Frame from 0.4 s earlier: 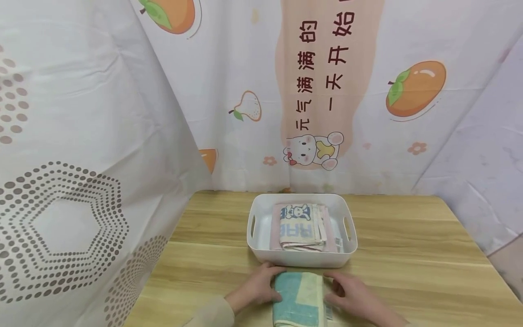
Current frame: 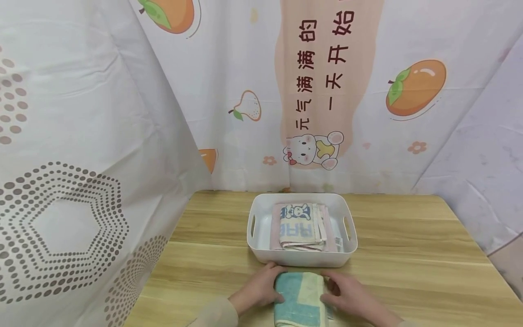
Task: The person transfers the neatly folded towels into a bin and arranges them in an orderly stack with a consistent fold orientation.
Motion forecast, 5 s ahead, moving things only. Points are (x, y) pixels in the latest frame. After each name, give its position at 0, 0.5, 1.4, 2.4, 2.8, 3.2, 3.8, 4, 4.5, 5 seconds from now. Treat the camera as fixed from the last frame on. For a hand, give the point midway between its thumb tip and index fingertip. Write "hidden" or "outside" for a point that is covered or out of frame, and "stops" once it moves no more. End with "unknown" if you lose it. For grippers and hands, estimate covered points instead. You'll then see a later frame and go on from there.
folded teal and cream towel: (300, 300) (303, 301) (303, 302) (304, 303) (304, 303) (307, 296) (308, 273) (309, 264) (308, 237) (304, 220)
left hand: (284, 290) (288, 292) (288, 293) (292, 291) (293, 288) (294, 280) (290, 251) (288, 242) (289, 221) (287, 209)
right hand: (318, 291) (313, 292) (311, 290) (313, 293) (314, 292) (320, 285) (325, 257) (325, 245) (325, 217) (320, 202)

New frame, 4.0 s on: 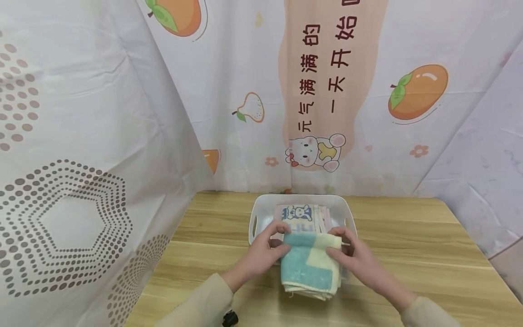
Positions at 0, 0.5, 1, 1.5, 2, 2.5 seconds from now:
folded teal and cream towel: (311, 263) (310, 237) (306, 221) (306, 218) (303, 220) (303, 222)
left hand: (289, 242) (290, 222) (289, 210) (290, 207) (289, 211) (290, 214)
right hand: (327, 246) (326, 218) (321, 203) (319, 200) (313, 206) (311, 211)

